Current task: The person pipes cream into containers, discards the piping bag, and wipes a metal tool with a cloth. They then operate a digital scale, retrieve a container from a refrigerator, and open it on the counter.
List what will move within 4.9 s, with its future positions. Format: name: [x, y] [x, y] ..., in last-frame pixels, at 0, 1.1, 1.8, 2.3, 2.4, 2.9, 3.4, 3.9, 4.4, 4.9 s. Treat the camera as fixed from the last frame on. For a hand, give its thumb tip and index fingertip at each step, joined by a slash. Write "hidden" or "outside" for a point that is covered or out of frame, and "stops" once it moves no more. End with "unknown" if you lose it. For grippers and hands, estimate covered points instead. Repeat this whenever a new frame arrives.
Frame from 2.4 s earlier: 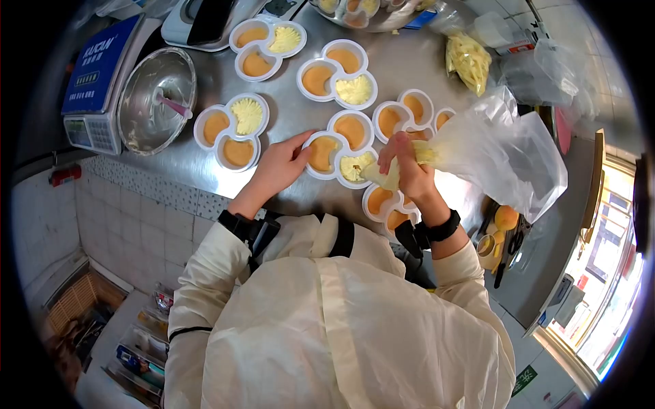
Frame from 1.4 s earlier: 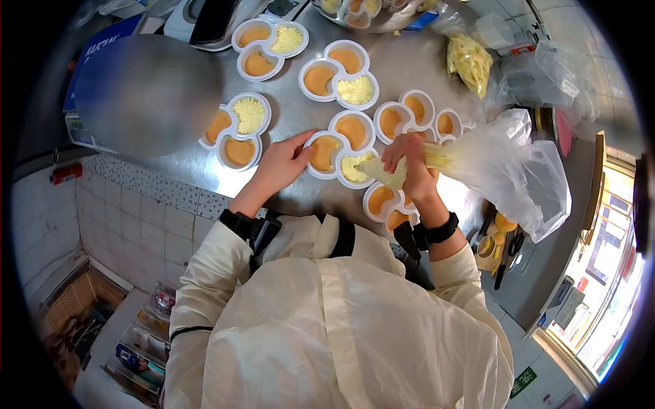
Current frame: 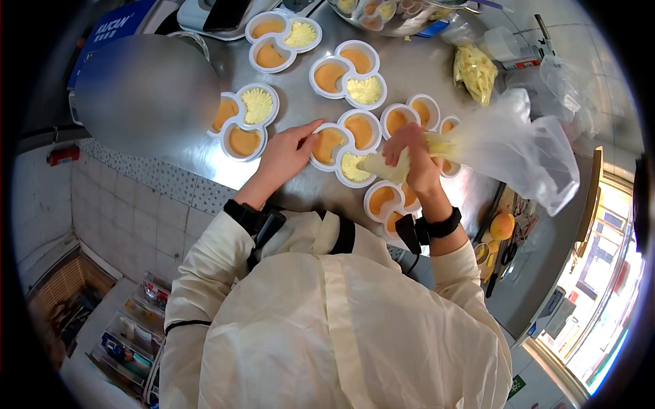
piping bag of pale yellow cream: [422, 153] [520, 293] [543, 261] [516, 174] [497, 150] [472, 124] stops
white three-compartment dessert container: [348, 148] [317, 122] stops
left hand: [316, 136]/[322, 120] [302, 152]/[301, 137] [392, 137]/[385, 135] [387, 123]/[381, 101] [385, 125]/[379, 103] stops
right hand: [410, 124]/[395, 152] [521, 308]/[528, 297] [554, 285]/[553, 279] [538, 166]/[516, 171] [518, 140]/[491, 143] [490, 112]/[465, 121] [491, 112]/[468, 123] [494, 113]/[467, 123] [494, 118]/[470, 131] [491, 112]/[469, 126]

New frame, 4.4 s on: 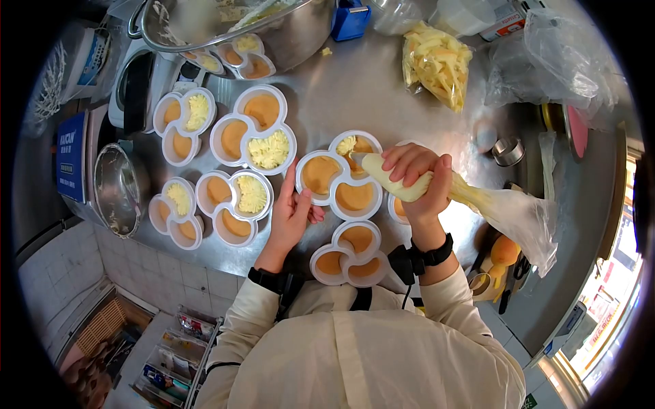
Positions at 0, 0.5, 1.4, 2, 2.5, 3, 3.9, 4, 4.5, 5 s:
piping bag of pale yellow cream: [420, 182] [415, 178] [417, 180] [415, 182] [420, 181] [416, 183] [416, 141] [411, 139] [399, 131] [468, 173]
white three-compartment dessert container: [343, 175] [343, 175] [343, 175] [343, 175] [343, 175] [343, 175] [343, 175] [343, 175] [343, 175] [357, 161]
right hand: [448, 154]/[409, 182] [441, 145]/[405, 175] [443, 153]/[403, 180] [440, 152]/[405, 183] [444, 150]/[410, 181] [435, 144]/[405, 178] [403, 101]/[389, 146] [394, 98]/[388, 136] [386, 89]/[376, 133] [499, 136]/[471, 175]

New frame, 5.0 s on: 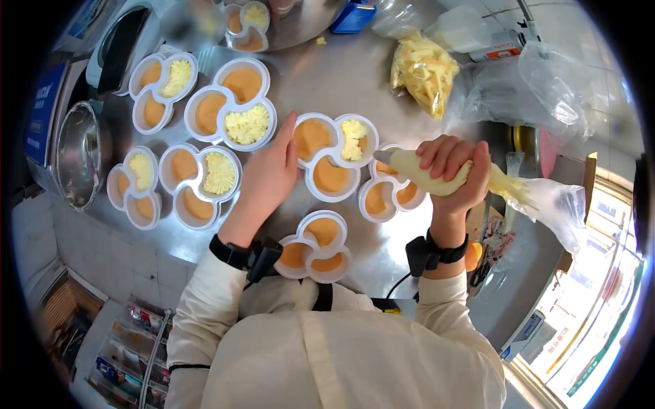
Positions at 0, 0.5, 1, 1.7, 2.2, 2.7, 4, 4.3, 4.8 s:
piping bag of pale yellow cream: [450, 174] [411, 178] [406, 176] [408, 174] [402, 165] [402, 161] [485, 286] [510, 326] [402, 292]
left hand: [295, 144]/[293, 113] [296, 156]/[293, 116] [292, 179]/[277, 140] [283, 165]/[289, 136] [285, 165]/[289, 135] [284, 163]/[290, 134] [310, 181]/[310, 163] [293, 248]/[287, 230] [294, 225]/[301, 202]
right hand: [484, 143]/[453, 176] [437, 143]/[408, 179] [420, 140]/[395, 175] [418, 137]/[393, 174] [403, 126]/[385, 170] [405, 118]/[384, 162] [521, 276]/[497, 290] [531, 335]/[531, 325] [432, 275]/[389, 283]

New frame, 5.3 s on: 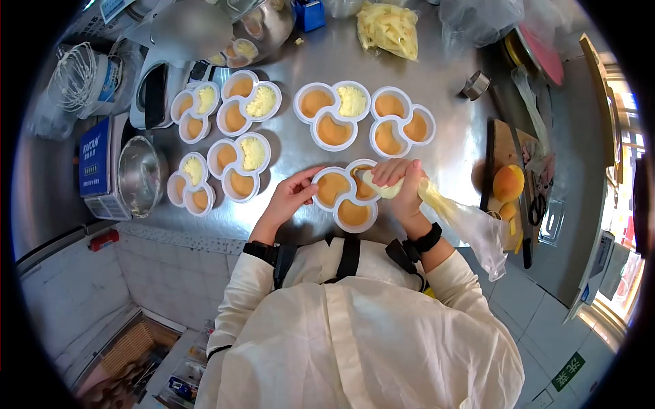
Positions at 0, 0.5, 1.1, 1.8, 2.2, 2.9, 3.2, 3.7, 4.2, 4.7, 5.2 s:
piping bag of pale yellow cream: [402, 184] [405, 185] [406, 187] [404, 192] [410, 196] [406, 204] [407, 200] [400, 201] [408, 202] [401, 198] [401, 188]
right hand: [419, 158]/[392, 181] [423, 160]/[396, 183] [424, 165]/[396, 188] [420, 167]/[394, 193] [423, 172]/[398, 194] [415, 177]/[395, 203] [419, 172]/[395, 201] [411, 176]/[389, 202] [420, 174]/[395, 201] [410, 165]/[390, 199] [401, 151]/[388, 189]

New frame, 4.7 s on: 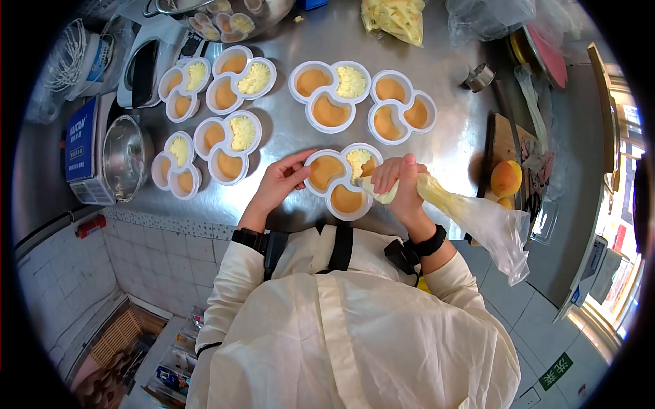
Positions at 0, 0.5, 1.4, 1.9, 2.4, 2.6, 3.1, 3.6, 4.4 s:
piping bag of pale yellow cream: [402, 186] [403, 175] [411, 171] [403, 174] [410, 169] [405, 175] [392, 185] [397, 184] [401, 186]
left hand: [310, 169]/[314, 149] [310, 169]/[314, 149] [313, 142]/[313, 133] [317, 189]/[309, 166] [318, 189]/[315, 159] [317, 179]/[321, 151] [317, 177]/[321, 157] stops
right hand: [414, 152]/[390, 186] [405, 136]/[388, 175] [411, 132]/[396, 173] [393, 138]/[384, 178] [403, 129]/[393, 172] [395, 134]/[388, 179] [377, 149]/[378, 191] [388, 146]/[382, 187] [387, 151]/[386, 191]

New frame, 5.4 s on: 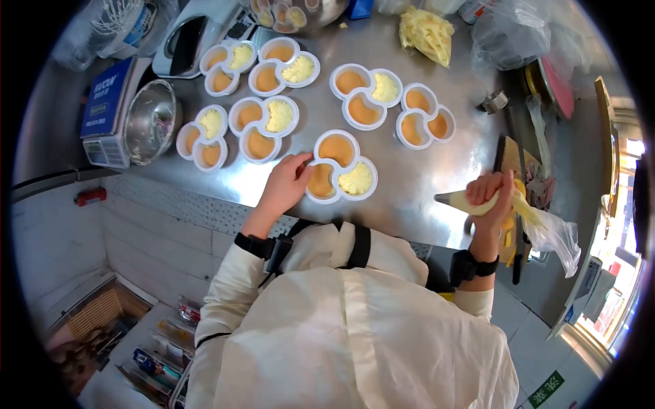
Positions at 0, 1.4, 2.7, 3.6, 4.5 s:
piping bag of pale yellow cream: [487, 201] [553, 214] [476, 157] stops
white three-compartment dessert container: [338, 169] [322, 153] stops
white three-compartment dessert container: [424, 117] [424, 117] [432, 165] stops
left hand: [312, 167]/[310, 155] [415, 179]/[411, 187] [406, 154]/[408, 144] stops
right hand: [510, 170]/[491, 193] [578, 209]/[559, 212] [487, 136]/[468, 156] stops

